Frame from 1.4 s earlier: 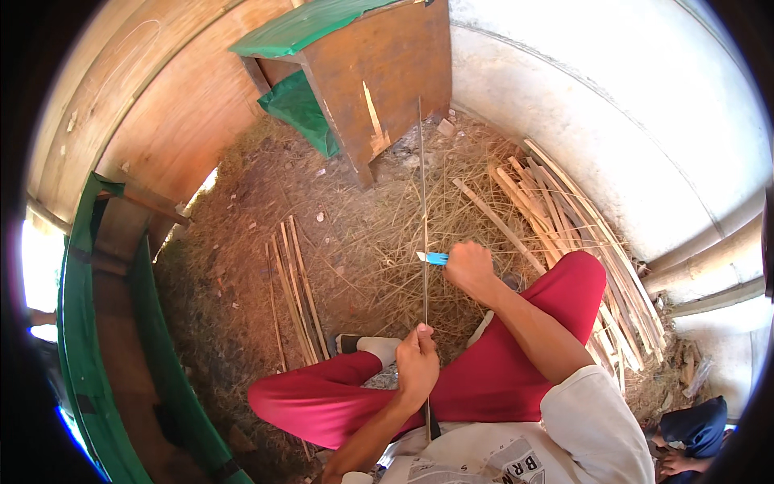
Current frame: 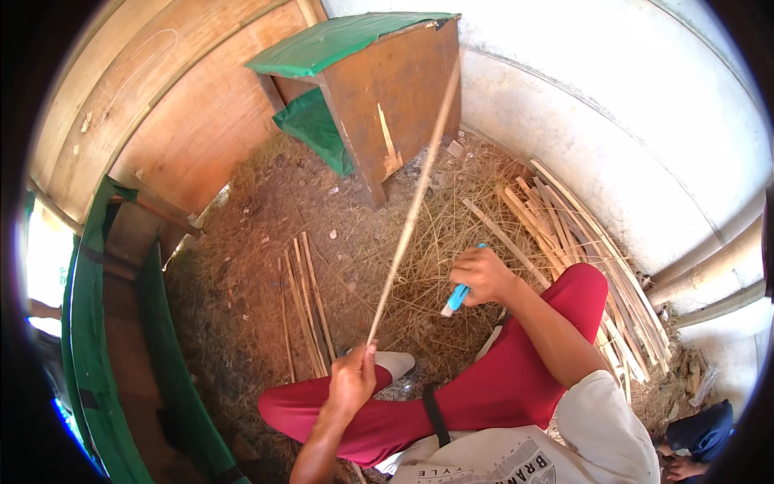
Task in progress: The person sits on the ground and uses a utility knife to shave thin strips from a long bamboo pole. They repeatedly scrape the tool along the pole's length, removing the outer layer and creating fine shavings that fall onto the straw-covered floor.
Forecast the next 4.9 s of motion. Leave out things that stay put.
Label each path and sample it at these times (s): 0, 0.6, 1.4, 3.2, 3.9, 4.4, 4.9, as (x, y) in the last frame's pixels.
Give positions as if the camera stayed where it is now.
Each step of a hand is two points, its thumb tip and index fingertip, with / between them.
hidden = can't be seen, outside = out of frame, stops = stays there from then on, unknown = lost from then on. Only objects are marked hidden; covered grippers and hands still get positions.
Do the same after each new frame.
long bamboo strip: (409, 226) (310, 244) (351, 188) hidden (369, 172) (383, 170) (381, 162)
blue utility knife: (460, 294) (474, 402) (489, 409) stops
machete: hidden hidden hidden hidden hidden (608, 314) (531, 148)
left hand: (374, 350)/(374, 345) (211, 307)/(201, 309) (249, 124)/(266, 63) unknown
right hand: (461, 285)/(466, 281) (476, 416)/(478, 398) (355, 205)/(366, 203) (544, 390)/(553, 385) (552, 396)/(547, 396) (617, 341)/(613, 353) (584, 217)/(564, 215)

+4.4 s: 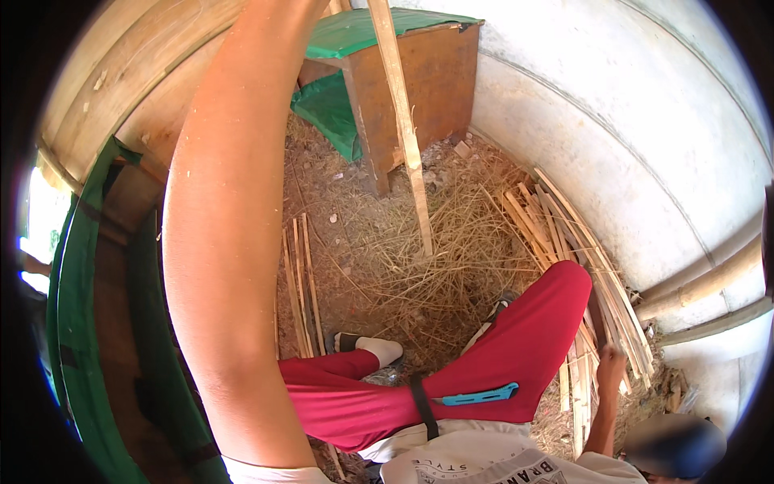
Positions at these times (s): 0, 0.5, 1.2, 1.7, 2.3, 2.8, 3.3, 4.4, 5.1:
long bamboo strip: (409, 145) (409, 136) (422, 139) (428, 140) (424, 133) (423, 132) (426, 132) (424, 142) (423, 139)
machete: (597, 321) (543, 145) (411, 108) (416, 119) (401, 120) (403, 110) (404, 97) (437, 63) (423, 128)
right hand: (605, 347)/(600, 359) (587, 212)/(568, 210) (452, 171)/(450, 137) (467, 174)/(467, 168) (449, 148)/(469, 163) (445, 143)/(468, 166) (446, 132)/(469, 159) (454, 108)/(462, 141) (452, 163)/(470, 191)

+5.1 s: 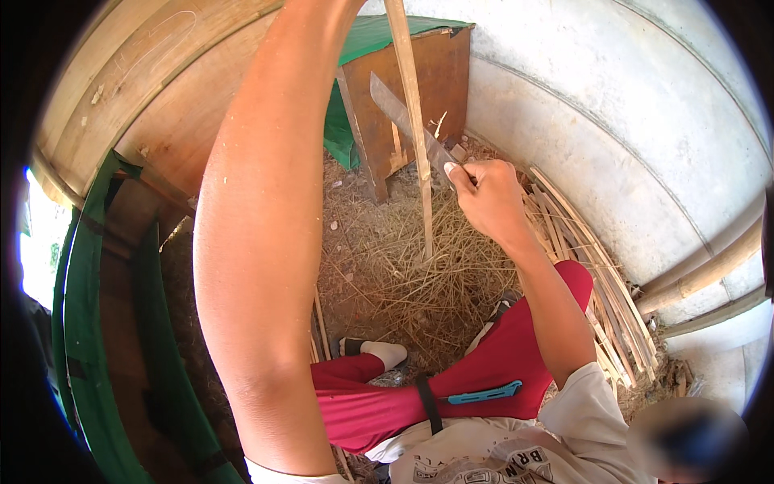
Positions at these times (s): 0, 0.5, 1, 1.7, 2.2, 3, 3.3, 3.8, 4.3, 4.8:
long bamboo strip: (420, 148) (417, 153) (425, 147) (412, 151) (415, 150) (410, 147) (407, 147) stops
machete: (420, 136) (431, 57) (426, 157) (422, 159) (418, 154) (414, 154) (410, 151) (405, 95) (429, 212) (415, 203)
right hand: (448, 169)/(466, 195) (452, 93)/(470, 139) (454, 207)/(470, 230) (467, 201)/(467, 215) (464, 192)/(469, 203) (467, 194)/(470, 208) (463, 191)/(465, 196) (450, 130)/(450, 155) (444, 240)/(450, 244) (450, 233)/(458, 237)

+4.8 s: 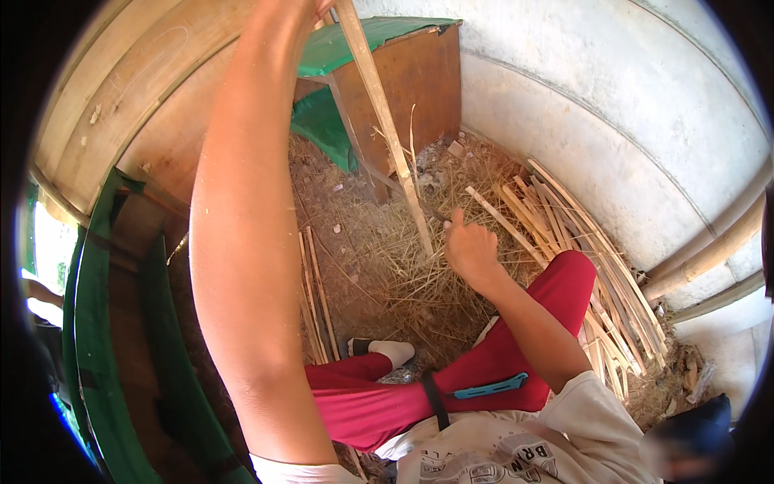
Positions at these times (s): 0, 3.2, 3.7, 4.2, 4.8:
machete: (414, 201) (444, 260) (436, 242) (446, 265) (444, 113)
right hand: (450, 229)/(458, 232) (457, 282)/(467, 291) (456, 275)/(463, 286) (463, 288)/(474, 302) (483, 158)/(493, 195)

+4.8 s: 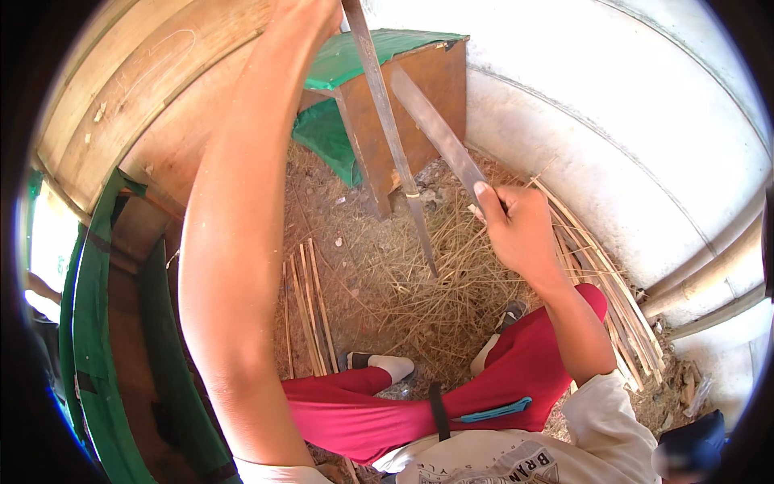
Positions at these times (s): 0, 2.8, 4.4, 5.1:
long bamboo strip: (404, 172) (393, 190) (264, 210) (322, 270)
machete: (443, 139) (446, 287) (493, 276) (558, 409)
right hand: (481, 186)/(490, 222) (457, 309)/(466, 317) (537, 296)/(548, 307) (561, 412)/(556, 423)

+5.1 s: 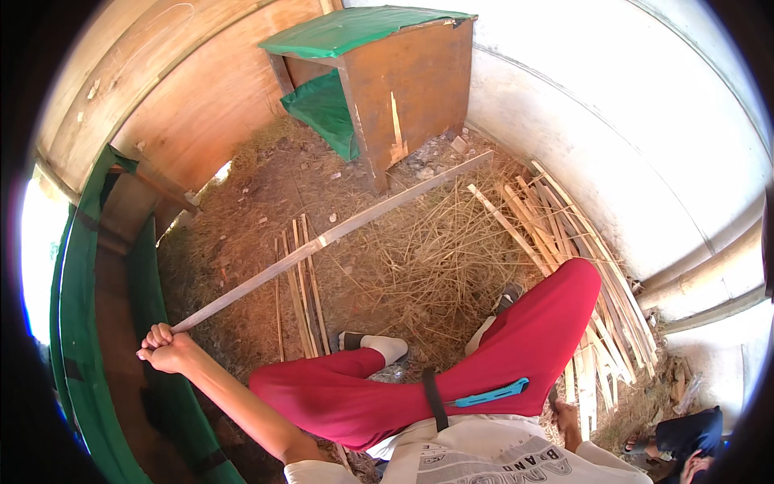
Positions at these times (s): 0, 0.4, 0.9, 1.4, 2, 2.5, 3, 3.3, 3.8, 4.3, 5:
long bamboo strip: (322, 242) (347, 245) (397, 245) (421, 211) (428, 224) (422, 221) (442, 215) (443, 211) (443, 209) (440, 211) (432, 219)
left hand: (136, 354)/(149, 344) (163, 335)/(173, 332) (191, 305)/(198, 300) (381, 238)/(359, 223) (450, 223)/(451, 221) (375, 205)/(377, 205) (307, 205)/(291, 195) (388, 240)/(376, 210) (436, 219)/(440, 216) (366, 230)/(368, 222) (398, 247)/(385, 245)
right hand: (557, 400)/(551, 412) (560, 388)/(563, 389) (518, 197)/(500, 205) (498, 186)/(487, 183) (487, 197)/(476, 197) (503, 189)/(494, 188) (526, 185)/(516, 182) (525, 182)/(515, 178) (516, 189)/(508, 186) (523, 188)/(515, 184) (515, 187)/(511, 188)

